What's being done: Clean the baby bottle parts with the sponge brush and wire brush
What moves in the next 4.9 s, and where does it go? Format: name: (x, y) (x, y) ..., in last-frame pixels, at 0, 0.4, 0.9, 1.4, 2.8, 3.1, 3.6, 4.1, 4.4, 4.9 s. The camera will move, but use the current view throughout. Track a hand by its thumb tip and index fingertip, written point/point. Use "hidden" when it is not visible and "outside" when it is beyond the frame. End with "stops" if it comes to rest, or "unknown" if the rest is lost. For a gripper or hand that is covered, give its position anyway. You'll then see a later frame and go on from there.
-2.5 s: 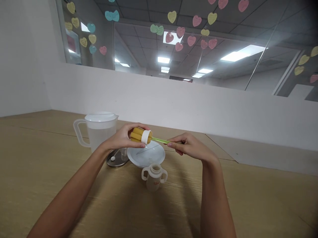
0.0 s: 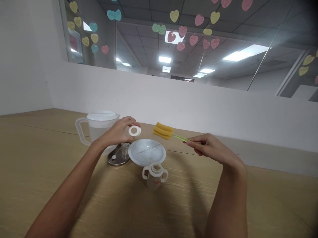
yellow sponge brush with green handle: (172, 134) (162, 130) (162, 130) (150, 134) (166, 130) (164, 130) (161, 132) stops
white bottle collar ring: (135, 131) (137, 132) (136, 132) hidden hidden (119, 158) stops
clear silicone bottle nipple: hidden hidden hidden hidden hidden (152, 158) (150, 129) (149, 131) (149, 130) (148, 128)
left hand: (134, 137)/(140, 128) (139, 138)/(143, 129) (139, 138)/(143, 128) (138, 137)/(141, 126) (138, 146)/(138, 144) (152, 159)/(154, 159) (148, 127)/(147, 127) (147, 132)/(150, 131) (145, 132)/(150, 132) (140, 131)/(148, 130)
right hand: (187, 142)/(200, 152) (176, 139)/(184, 151) (175, 139)/(181, 149) (168, 140)/(172, 150) (176, 138)/(180, 146) (175, 137)/(179, 146) (170, 138)/(177, 146) (171, 138)/(182, 144) (171, 138)/(180, 146) (173, 138)/(181, 147)

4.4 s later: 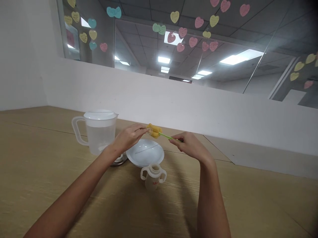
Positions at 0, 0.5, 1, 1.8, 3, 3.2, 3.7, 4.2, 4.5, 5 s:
yellow sponge brush with green handle: (161, 134) (162, 133) (162, 137) (158, 139) (158, 143) (159, 143) (160, 141) (160, 138) stops
clear silicone bottle nipple: (149, 131) (148, 129) (150, 129) (146, 133) (148, 138) stops
left hand: (145, 133)/(150, 133) (141, 132)/(148, 131) (143, 132)/(147, 130) (147, 129)/(139, 134) (150, 138)/(148, 138) (150, 137)/(148, 139) (150, 139)/(150, 136) (148, 133)/(141, 139) (147, 131)/(140, 142) (146, 130)/(138, 144)
right hand: (171, 140)/(180, 148) (173, 140)/(181, 149) (175, 143)/(177, 151) (171, 144)/(173, 152) (171, 147)/(171, 153) (171, 146)/(172, 153) (174, 145)/(174, 152) (173, 142)/(172, 148) stops

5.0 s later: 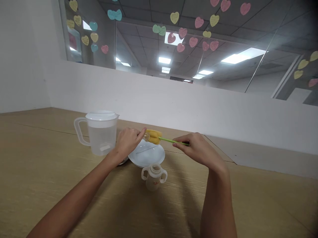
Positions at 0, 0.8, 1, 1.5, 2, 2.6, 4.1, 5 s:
left hand: (146, 130)/(138, 144) (148, 130)/(139, 141) (151, 132)/(145, 137) (151, 137)/(149, 137) (147, 139)/(150, 141) (149, 136)/(150, 133) (147, 126)/(144, 140) (146, 133)/(148, 134)
right hand: (174, 143)/(173, 150) (177, 142)/(174, 147) (178, 143)/(176, 149) (177, 142)/(178, 151) (178, 143)/(175, 148) (178, 142)/(177, 148) (178, 141)/(175, 143) (177, 140)/(176, 147)

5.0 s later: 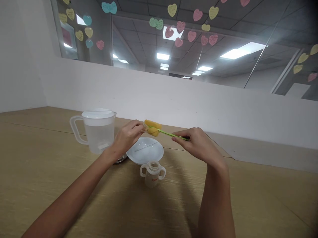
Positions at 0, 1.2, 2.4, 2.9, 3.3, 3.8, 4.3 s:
yellow sponge brush with green handle: (160, 130) (157, 131) (154, 132) stops
left hand: (143, 130)/(145, 131) (121, 156)/(120, 151) (123, 149)/(120, 149) (126, 145)/(123, 145) (123, 155)/(121, 153) (117, 160)/(121, 153) (115, 155)/(122, 152)
right hand: (174, 137)/(173, 144) (174, 137)/(174, 149) (170, 138)/(174, 150) (169, 139)/(175, 151) stops

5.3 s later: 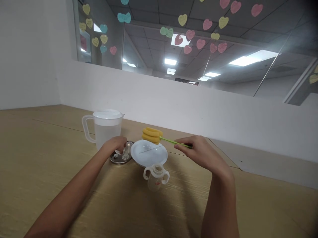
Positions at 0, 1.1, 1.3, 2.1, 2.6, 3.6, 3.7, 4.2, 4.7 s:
yellow sponge brush with green handle: (161, 138) (166, 137) (167, 137) (174, 135) (165, 138) (153, 138) (153, 138) (155, 138) (155, 137)
baby bottle with two white handles: (156, 178) (156, 178) (158, 176) (158, 143) (147, 130) (145, 127) (146, 127) (149, 130) (154, 133)
left hand: (121, 154)/(125, 150) (151, 173)/(158, 154) (159, 183)/(165, 162) (159, 152)/(159, 137) (148, 135)/(149, 127) (140, 130)/(144, 127) (141, 131)/(145, 128) (141, 131)/(146, 128) (148, 134)/(153, 129)
right hand: (178, 145)/(182, 156) (180, 144)/(184, 155) (183, 144)/(187, 155) (193, 148)/(194, 157) (182, 150)/(192, 162) (165, 153)/(163, 164) (165, 154)/(164, 163) (169, 153)/(166, 161) unknown

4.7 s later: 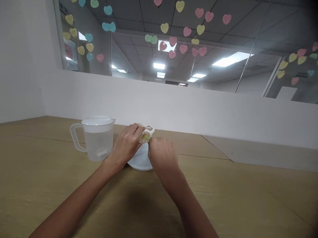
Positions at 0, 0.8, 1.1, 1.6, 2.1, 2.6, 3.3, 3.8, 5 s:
yellow sponge brush with green handle: (145, 138) (146, 136) (147, 137) (146, 137) (147, 138) (147, 136) (166, 129) (173, 128) (175, 129)
baby bottle with two white handles: (143, 134) (141, 136) (141, 136) (140, 135) (140, 136) (139, 136) (133, 135) (137, 136) (136, 133)
left hand: (139, 137)/(143, 131) (141, 140)/(145, 130) (143, 140)/(147, 129) (142, 140)/(144, 129) (142, 141)/(145, 130) (139, 141)/(144, 130) (133, 138)/(138, 130) (141, 142)/(148, 142) (141, 137)/(138, 124)

